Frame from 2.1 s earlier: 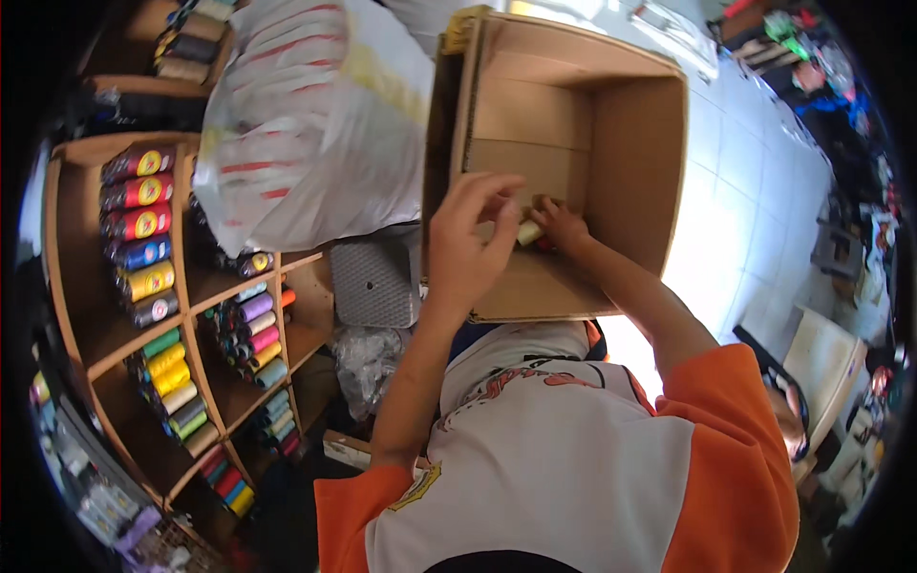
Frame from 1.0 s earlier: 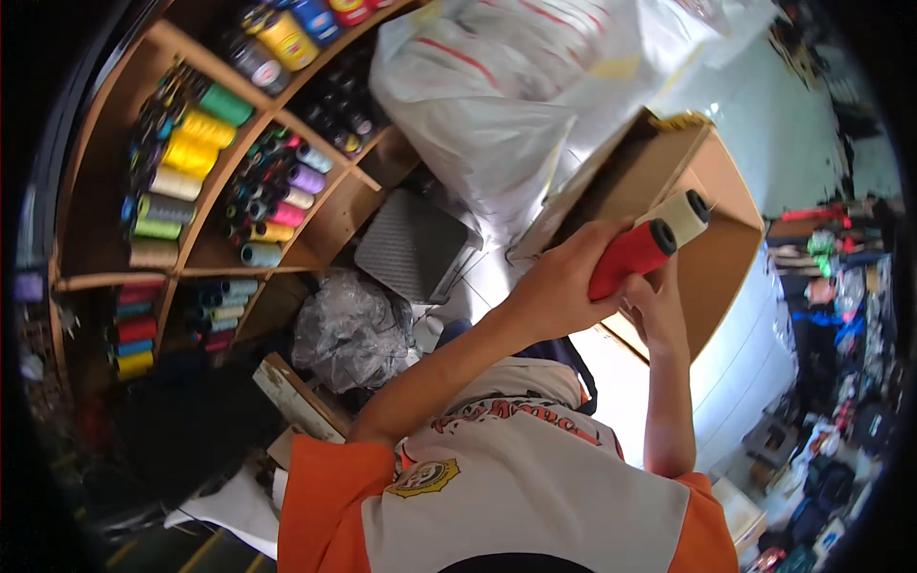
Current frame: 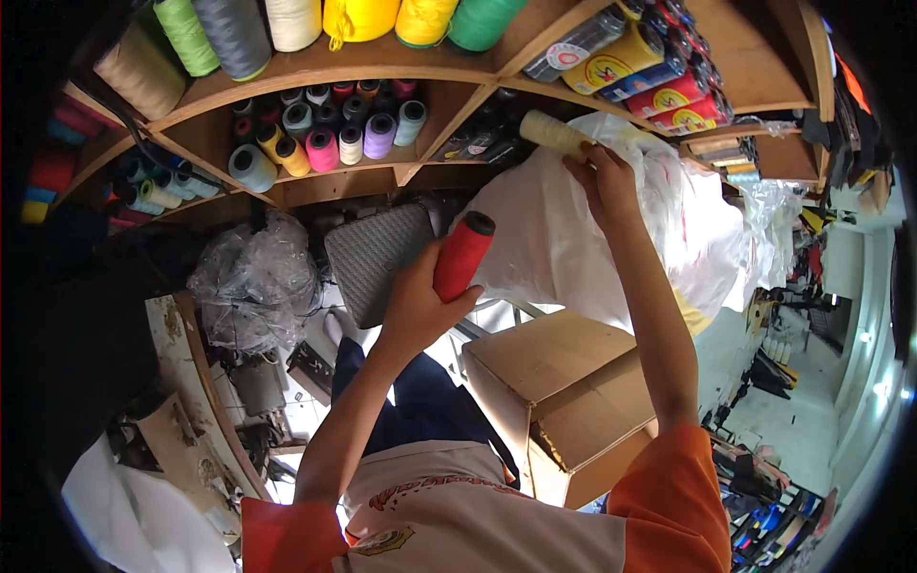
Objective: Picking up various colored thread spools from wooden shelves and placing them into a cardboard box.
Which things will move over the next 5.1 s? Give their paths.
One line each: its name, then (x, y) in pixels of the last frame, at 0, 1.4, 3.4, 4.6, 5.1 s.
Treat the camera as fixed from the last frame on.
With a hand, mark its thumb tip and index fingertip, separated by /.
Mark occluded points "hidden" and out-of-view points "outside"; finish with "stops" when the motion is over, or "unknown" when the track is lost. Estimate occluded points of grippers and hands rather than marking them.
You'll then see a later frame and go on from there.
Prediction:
red thread spool: (463, 256) (411, 230) hidden hidden hidden
left hand: (477, 286)/(455, 241) (427, 257)/(400, 219) (390, 272)/(352, 219) (352, 238)/(343, 221) (339, 245)/(331, 231)
right hand: (585, 138)/(577, 137) (550, 105)/(553, 91) (558, 103)/(553, 91) (380, 194)/(375, 176) (365, 114)/(363, 71)

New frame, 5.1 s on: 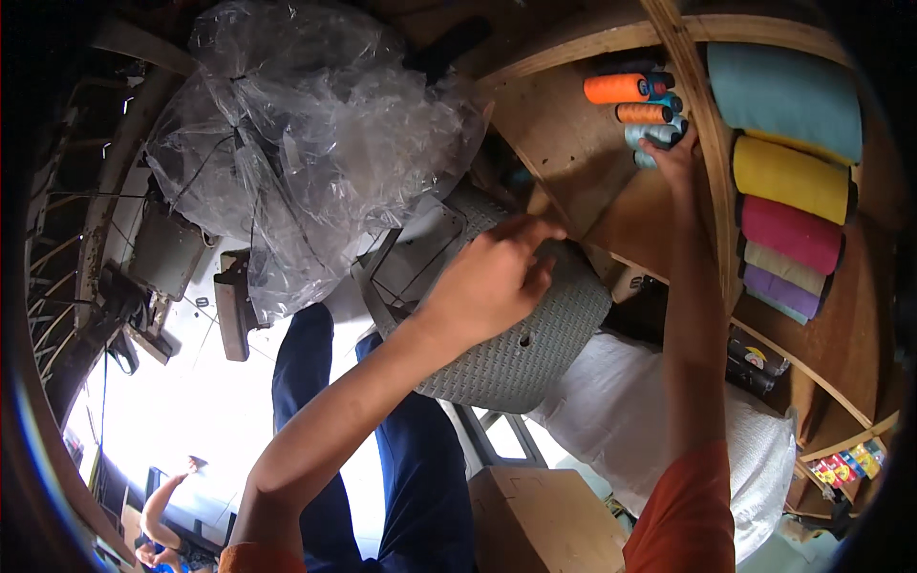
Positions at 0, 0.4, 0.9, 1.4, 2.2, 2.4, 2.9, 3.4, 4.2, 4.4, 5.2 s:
thick pale green thread spool: (652, 136) (645, 137) (649, 140) (640, 143) (714, 522) (705, 532) (716, 544) (714, 549) (712, 547) (720, 538) (786, 445)
slim pale green thread spool: (646, 159) (646, 159) (646, 160) (636, 170) (725, 556) (764, 524) (776, 435) hidden hidden hidden hidden
left hand: (538, 265)/(551, 233) (513, 278)/(527, 250) (504, 266)/(520, 239) (484, 284)/(497, 254) (698, 567)/(721, 491) (689, 567)/(714, 506) (702, 551)/(728, 522) (699, 556)/(721, 526) (693, 556)/(729, 523) (700, 554)/(737, 513) (745, 500)/(801, 424)
right hand: (632, 133)/(683, 106) (645, 137)/(675, 114) (645, 149)/(670, 123) (643, 159)/(671, 134) outside/(796, 517) (787, 539)/(797, 510) (795, 455)/(781, 442) (788, 391)/(796, 385) (755, 347)/(767, 332) (755, 345)/(766, 330) (790, 467)/(796, 431)

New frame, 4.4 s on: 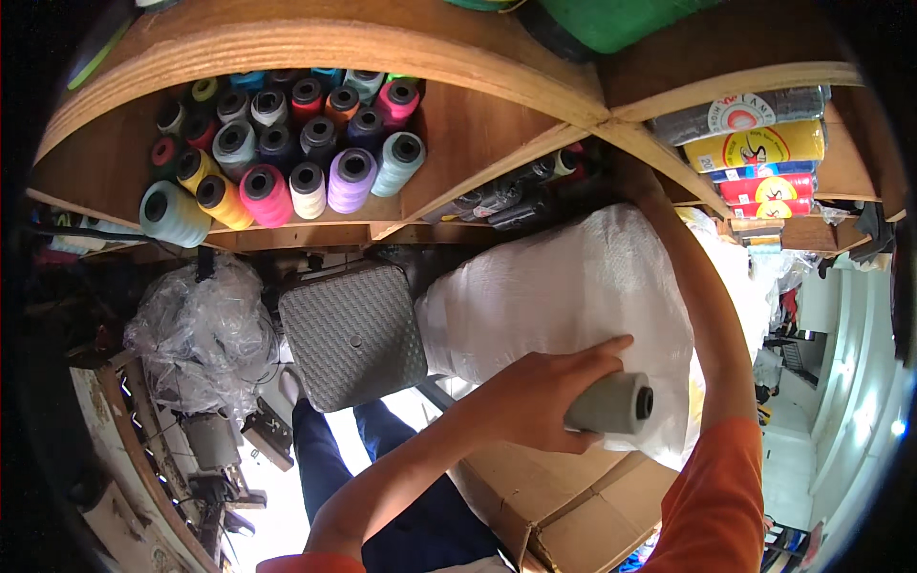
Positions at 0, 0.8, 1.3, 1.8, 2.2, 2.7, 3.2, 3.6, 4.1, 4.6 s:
thick pale green thread spool: (609, 404) (600, 250) (597, 191) (566, 188) (573, 188) hidden hidden hidden hidden hidden
bright orange thread spool: (302, 140) (302, 140) (302, 140) (302, 140) (302, 140) (302, 140) (302, 140) (306, 131) (305, 136) (304, 205)
teal thread spool: (329, 109) (329, 109) (329, 109) (329, 109) (329, 109) (329, 109) (329, 109) (318, 130) (304, 160) (291, 192)
dark navy thread spool: (289, 123) (289, 123) (289, 123) (289, 123) (289, 123) (289, 123) (289, 123) (289, 123) (290, 121) (268, 212)
left hand: (588, 434)/(616, 363) (561, 358)/(509, 241) (528, 368)/(488, 272) (491, 356)/(456, 269) (458, 348)/(439, 283) (337, 309)/(329, 284) (296, 283)/(290, 264) (290, 288)/(284, 270) (289, 293)/(282, 274) (283, 294)/(277, 272)
right hand: (590, 157)/(591, 134) (630, 270)/(615, 219) (601, 187)/(618, 160) (565, 206)/(560, 174) (581, 202)/(591, 174) (382, 288)/(375, 267) (291, 166)/(303, 116) (281, 145)/(299, 90) (292, 149)/(300, 113) (294, 218)/(296, 185)

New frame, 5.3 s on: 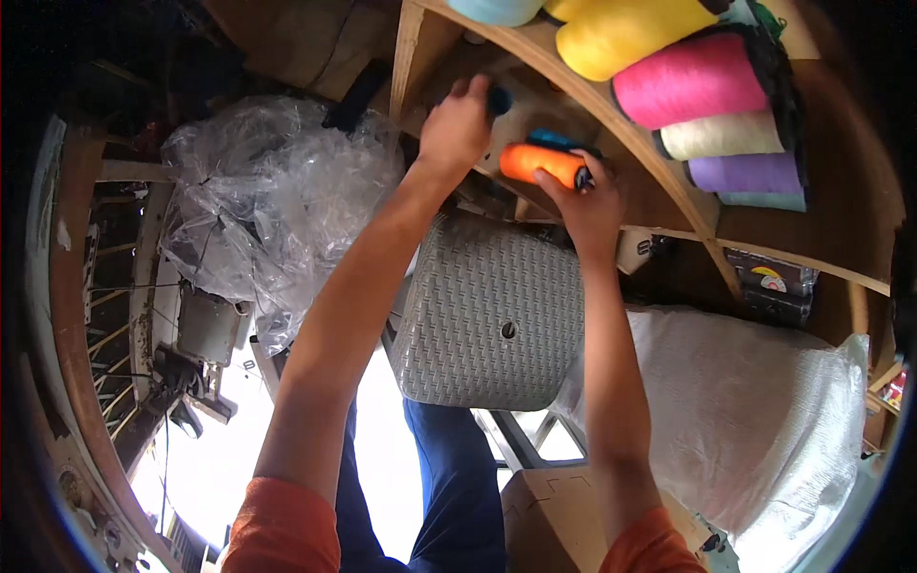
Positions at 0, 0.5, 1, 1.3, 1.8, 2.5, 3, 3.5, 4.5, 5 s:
bright orange thread spool: (545, 166) (540, 300) (808, 510) (853, 375) (834, 320) hidden hidden hidden hidden hidden
teal thread spool: (559, 143) (556, 240) (746, 435) (762, 461) (740, 518) (739, 507) (786, 435) (838, 323) (821, 342) hidden
left hand: (487, 112)/(473, 84) (494, 246)/(553, 171) (706, 502)/(737, 340) (732, 496)/(777, 405) (708, 533)/(750, 496) (704, 534)/(754, 484) (758, 474)/(799, 395) (789, 508)/(817, 474) (845, 390)/(845, 382) (797, 333)/(791, 323)
right hand: (539, 174)/(575, 149) (545, 333)/(577, 277) (805, 541)/(837, 475) (871, 397)/(854, 374) (841, 317)/(851, 321) (790, 321)/(794, 287) (839, 357)/(832, 323) (856, 336)/(851, 339) (824, 338)/(834, 323) (824, 338)/(838, 313)

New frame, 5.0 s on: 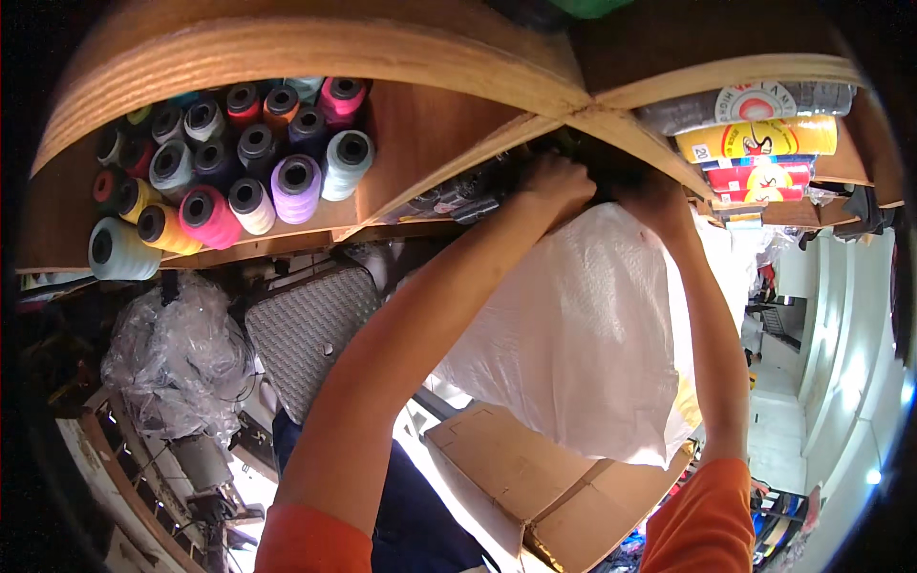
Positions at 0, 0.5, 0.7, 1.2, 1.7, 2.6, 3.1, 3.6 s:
left hand: (578, 192)/(572, 184) (566, 190)/(565, 182) (560, 188)/(559, 185) (568, 189)/(566, 191) (567, 191)/(565, 183) (527, 191)/(539, 183) (386, 374)/(389, 362) (269, 483)/(264, 474)
right hand: (611, 178)/(622, 142) (605, 184)/(613, 135) (604, 191)/(612, 139) (576, 165)/(573, 130) (567, 161)/(566, 130) (570, 158)/(575, 122) (607, 306)/(607, 264) (502, 543)/(494, 507)

